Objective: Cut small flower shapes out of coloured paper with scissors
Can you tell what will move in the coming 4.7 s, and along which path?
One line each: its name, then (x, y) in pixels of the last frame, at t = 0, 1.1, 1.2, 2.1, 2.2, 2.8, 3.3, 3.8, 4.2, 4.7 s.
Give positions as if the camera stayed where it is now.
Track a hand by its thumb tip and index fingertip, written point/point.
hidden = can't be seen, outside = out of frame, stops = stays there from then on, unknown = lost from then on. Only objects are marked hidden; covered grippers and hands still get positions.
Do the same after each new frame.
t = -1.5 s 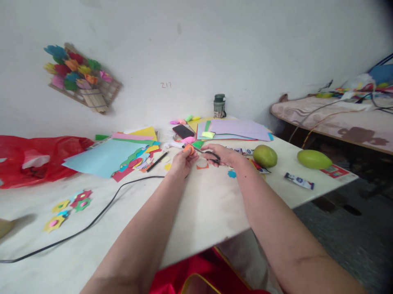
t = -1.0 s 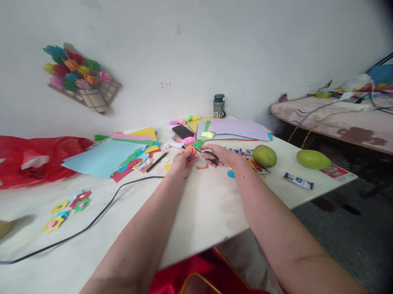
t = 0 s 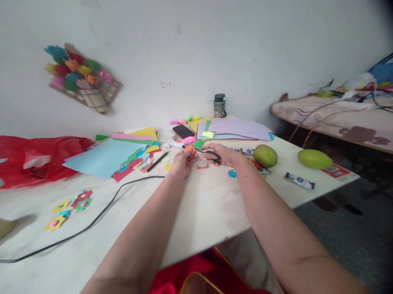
right hand: (202, 149)/(202, 153) (202, 151)/(203, 152) (202, 150)/(203, 152) (201, 153)/(201, 153) (202, 152)/(201, 153) (201, 151)/(202, 153) (202, 152)/(200, 151) (203, 153)/(201, 152) (207, 155)/(210, 157) (209, 146)/(212, 154)

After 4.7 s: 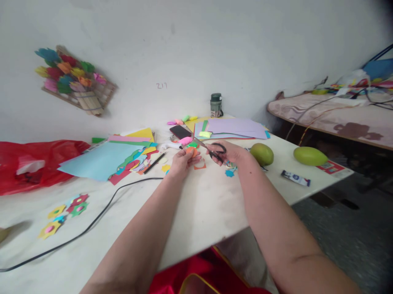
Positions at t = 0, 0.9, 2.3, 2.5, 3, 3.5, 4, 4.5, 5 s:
black-handled scissors: (209, 150) (208, 145) (197, 148) (197, 148) (194, 150) (191, 147) (188, 143) stops
orange paper circle: (190, 152) (191, 151) (170, 154) (170, 163) (177, 173) stops
left hand: (195, 151)/(195, 150) (191, 147)/(191, 148) (170, 149)/(167, 152) (169, 159)/(167, 160) (152, 155)/(151, 154) (142, 158)/(142, 159) (167, 162)/(163, 166) (161, 162)/(164, 164) (159, 154)/(162, 156)
right hand: (205, 146)/(209, 154) (206, 140)/(205, 148) (189, 151)/(195, 150) (189, 151)/(194, 150) (186, 152)/(191, 151) unknown

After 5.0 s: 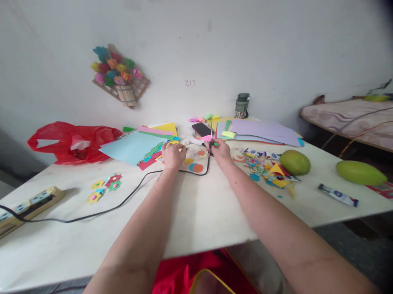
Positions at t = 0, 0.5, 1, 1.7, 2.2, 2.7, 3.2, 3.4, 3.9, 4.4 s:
black-handled scissors: (211, 141) (218, 142) (217, 138) (217, 147) (216, 152) (216, 155) stops
pale yellow paper piece: (181, 149) (192, 148) (205, 146) (205, 147) (199, 148) stops
left hand: (184, 148)/(185, 149) (205, 152)/(207, 155) (210, 145)/(206, 149) (207, 148)/(205, 149) (203, 148)/(199, 149) (203, 149)/(201, 150) stops
right hand: (205, 142)/(208, 141) (209, 147)/(213, 142) (210, 146)/(213, 137) (209, 151)/(213, 149) (212, 156)/(215, 156) (212, 157)/(217, 161) stops

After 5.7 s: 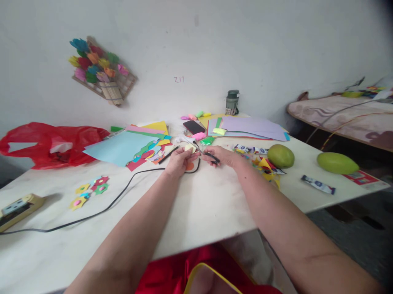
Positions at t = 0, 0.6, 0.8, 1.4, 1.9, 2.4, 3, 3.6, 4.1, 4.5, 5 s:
right hand: (199, 153)/(207, 159) (200, 152)/(207, 158) (200, 153)/(207, 158) (200, 153)/(209, 159) (200, 159)/(204, 156) (203, 164)/(206, 157) stops

